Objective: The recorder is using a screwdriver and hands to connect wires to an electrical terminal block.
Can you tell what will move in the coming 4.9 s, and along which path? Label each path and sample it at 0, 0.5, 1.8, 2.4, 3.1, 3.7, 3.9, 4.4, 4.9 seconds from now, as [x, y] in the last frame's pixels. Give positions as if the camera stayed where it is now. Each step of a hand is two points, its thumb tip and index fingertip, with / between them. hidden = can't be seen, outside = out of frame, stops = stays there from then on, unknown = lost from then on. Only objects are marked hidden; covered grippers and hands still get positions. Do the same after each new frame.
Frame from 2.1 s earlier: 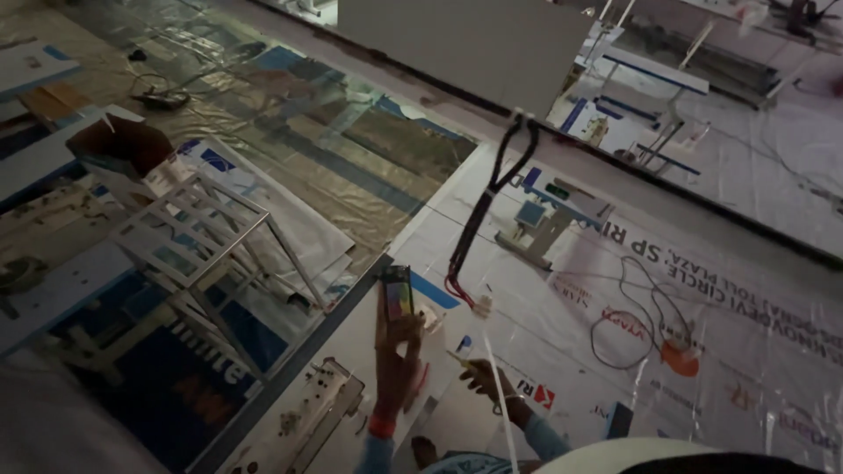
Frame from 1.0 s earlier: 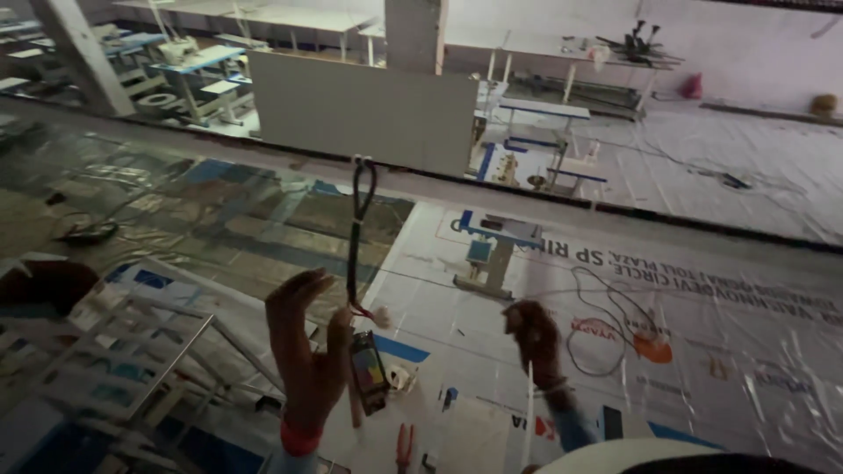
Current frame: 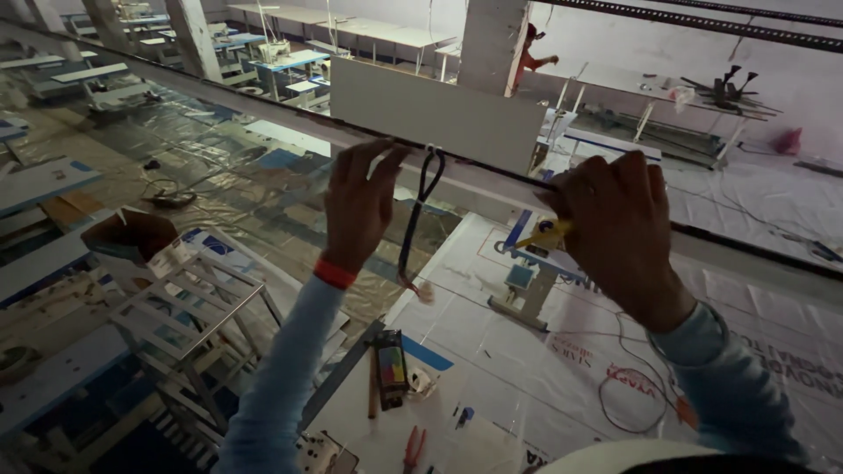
yellow screwdriver: [543, 236] [548, 203] [543, 189] [579, 175] [514, 249] [395, 196] [387, 191] [392, 174] [406, 194]
black looped cable with red wires: [415, 213] [415, 213] [415, 213] [415, 213] [415, 213] [411, 122] [407, 123] [406, 128] [405, 135]
left hand: [394, 170]/[402, 149] [393, 138]/[391, 121] [356, 127]/[337, 140] [387, 136]/[384, 129] [346, 134]/[351, 128] [365, 134]/[367, 119] [367, 133]/[374, 120] [371, 96]/[383, 96] [376, 109]/[382, 109]
right hand: [540, 198]/[562, 190] [564, 171]/[560, 166] [560, 165]/[574, 150] [604, 123]/[632, 127] [536, 178]/[539, 160] [399, 152]/[368, 125] [389, 141]/[349, 115] [395, 126]/[389, 105] [387, 147]/[389, 129]

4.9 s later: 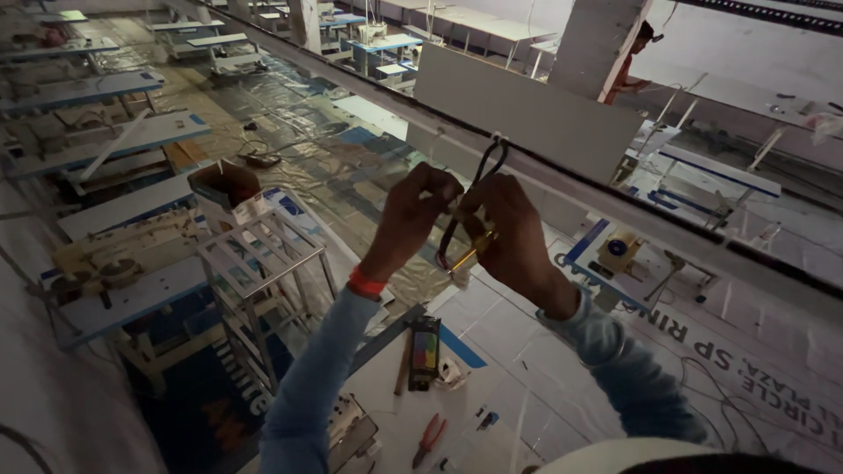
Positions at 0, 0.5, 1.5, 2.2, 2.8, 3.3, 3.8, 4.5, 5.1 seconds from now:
yellow screwdriver: [476, 248] [494, 245] [483, 249] [469, 239] [490, 234] [476, 236] [477, 242] [492, 235] [499, 286]
left hand: [449, 190]/[452, 189] [447, 189]/[448, 185] [449, 189]/[452, 183] [454, 190]/[456, 187] [448, 186]/[452, 184] [449, 189]/[452, 186] [449, 190]/[448, 188] [457, 199]/[455, 199] [452, 263]/[431, 224]
right hand: [462, 217]/[469, 207] [484, 208]/[484, 197] [486, 208]/[483, 199] [482, 202]/[483, 190] [464, 199]/[475, 198] [471, 187]/[479, 192] [479, 195]/[476, 182] [478, 199]/[477, 189] [513, 243]/[500, 234]

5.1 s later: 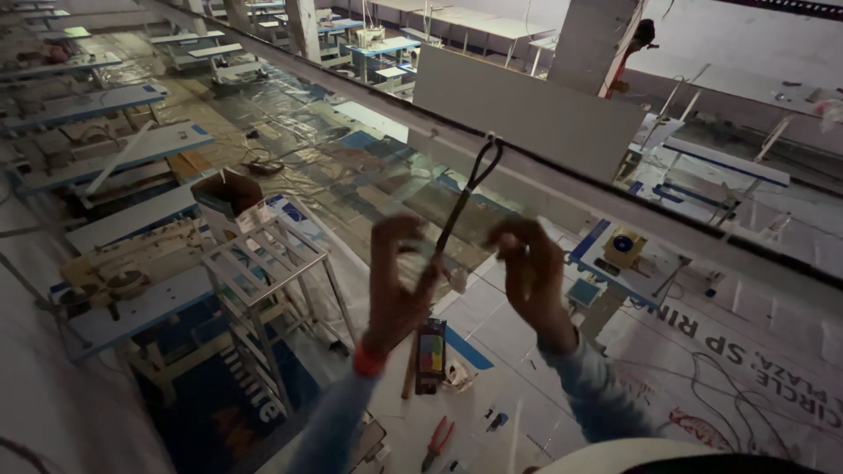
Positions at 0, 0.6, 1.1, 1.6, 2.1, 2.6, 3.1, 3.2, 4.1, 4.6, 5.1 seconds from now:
yellow screwdriver: [498, 282] [506, 324] [508, 355] [504, 355] [510, 340] [512, 336] [520, 340] [521, 343] stops
black looped cable with red wires: [462, 200] [466, 224] [473, 231] [473, 230] [471, 230] [476, 232] stops
small white terminal block: [457, 279] [440, 321] [451, 332] [455, 334] [458, 333] [457, 339] [459, 341] [459, 346] [457, 345] [462, 342] [463, 343]
left hand: [449, 260]/[427, 223] [440, 325]/[432, 309] [443, 333]/[442, 315] [446, 337]/[449, 320] [453, 336]/[455, 318] [445, 336]/[450, 323] [452, 346]/[452, 322] [452, 350]/[453, 326] [464, 354]/[458, 329] [466, 353]/[464, 332] [462, 347]/[464, 330]
right hand: [510, 239]/[497, 230] [514, 336]/[511, 323] [516, 367]/[529, 350] [512, 369]/[526, 351] [526, 365]/[518, 332] [532, 365]/[526, 323] [537, 360]/[543, 335] [541, 360]/[538, 336] [540, 364]/[534, 335] [539, 357]/[534, 334] [544, 364]/[534, 350]

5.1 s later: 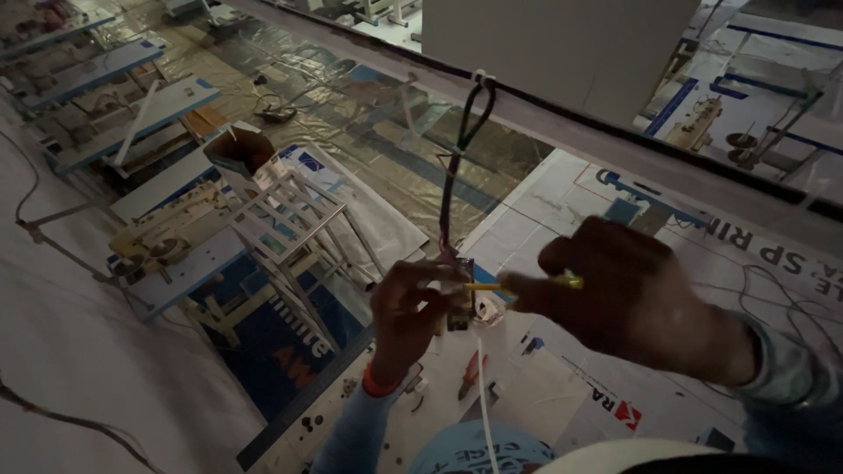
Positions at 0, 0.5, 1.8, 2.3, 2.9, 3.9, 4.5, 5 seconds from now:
yellow screwdriver: [506, 286] [513, 282] [533, 254] [464, 206] [435, 179] [450, 201] [446, 201] [443, 202]
black looped cable with red wires: [454, 162] [458, 162] [447, 142] [437, 132] [430, 117] stops
small white terminal block: [450, 283] [453, 286] [409, 234] [393, 196] [374, 168] [372, 158] stops
left hand: [449, 287]/[447, 270] [451, 290]/[456, 274] [415, 247]/[410, 222] [405, 208]/[389, 176] [382, 181]/[371, 160] [379, 168]/[363, 147] [384, 168]/[367, 149] [388, 168]/[373, 145]
right hand: [529, 303]/[517, 289] [540, 310]/[533, 278] [505, 196]/[517, 181] [430, 148]/[438, 128] [403, 130]/[402, 117] [422, 157]/[403, 148] [419, 161]/[400, 145] [416, 161]/[399, 148]

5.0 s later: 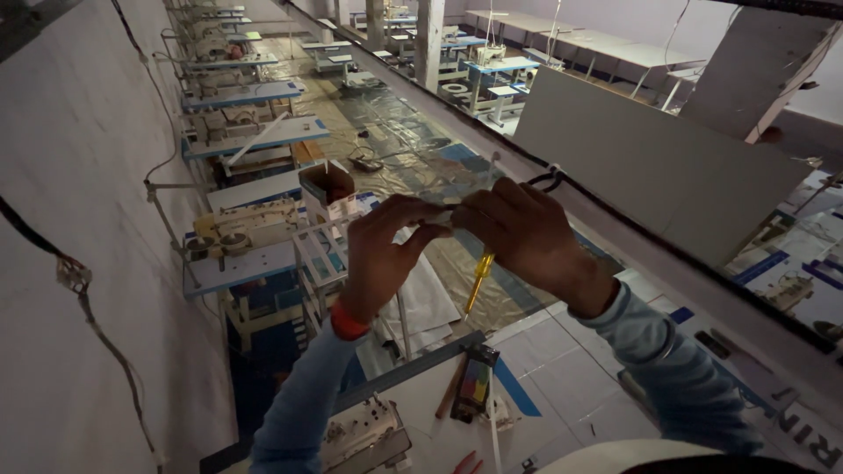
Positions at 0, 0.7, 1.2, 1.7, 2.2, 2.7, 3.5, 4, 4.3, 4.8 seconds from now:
yellow screwdriver: [482, 270] [491, 269] [495, 277] [498, 289] [494, 296] [493, 298] [494, 295] [494, 292] [495, 292] [514, 291]
black looped cable with red wires: [494, 195] [500, 195] [505, 196] [513, 199] [520, 204] stops
small white terminal block: [437, 219] [442, 217] [444, 214] [446, 216] [449, 224] [450, 223] [453, 224] [457, 224] stops
left hand: [446, 229]/[440, 207] [451, 227]/[450, 207] [452, 223]/[450, 201] [452, 224]/[452, 206] [454, 228]/[452, 209] [457, 227]/[456, 210] [461, 229]/[458, 212] [463, 230]/[460, 212] stops
right hand: [471, 231]/[460, 216] [469, 236]/[462, 219] [477, 226]/[465, 214] [483, 242]/[465, 210] [489, 249]/[467, 216] [484, 247]/[468, 218] [495, 249]/[467, 224] [491, 242]/[476, 220] [490, 241]/[477, 224] [483, 242]/[478, 220]

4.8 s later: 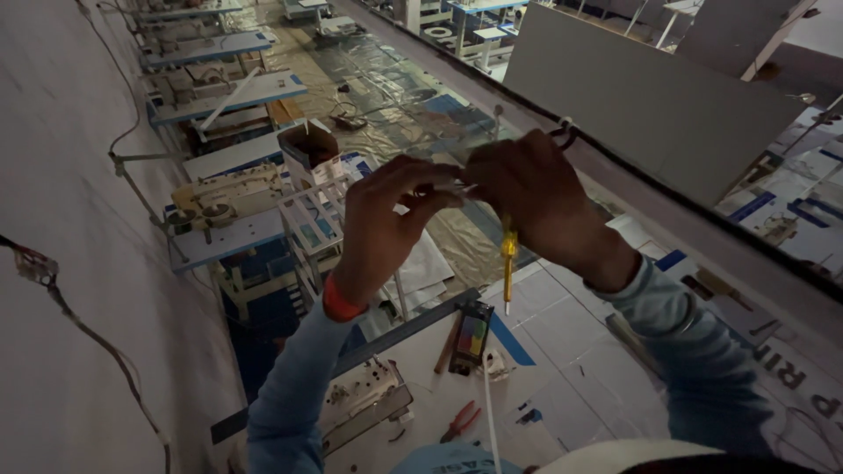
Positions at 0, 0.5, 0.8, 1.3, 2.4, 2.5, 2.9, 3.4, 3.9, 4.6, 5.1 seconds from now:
yellow screwdriver: [508, 253] [501, 246] [506, 248] [496, 258] [488, 259] [487, 259] [501, 254] [505, 249] [517, 249] [510, 249] [505, 249]
left hand: [454, 195]/[453, 169] [436, 191]/[445, 170] [438, 196]/[446, 177] [431, 199]/[441, 181] [439, 201]/[445, 184] [441, 200]/[447, 182] [446, 205]/[451, 186] [446, 201]/[451, 183] [436, 193]/[452, 176] stops

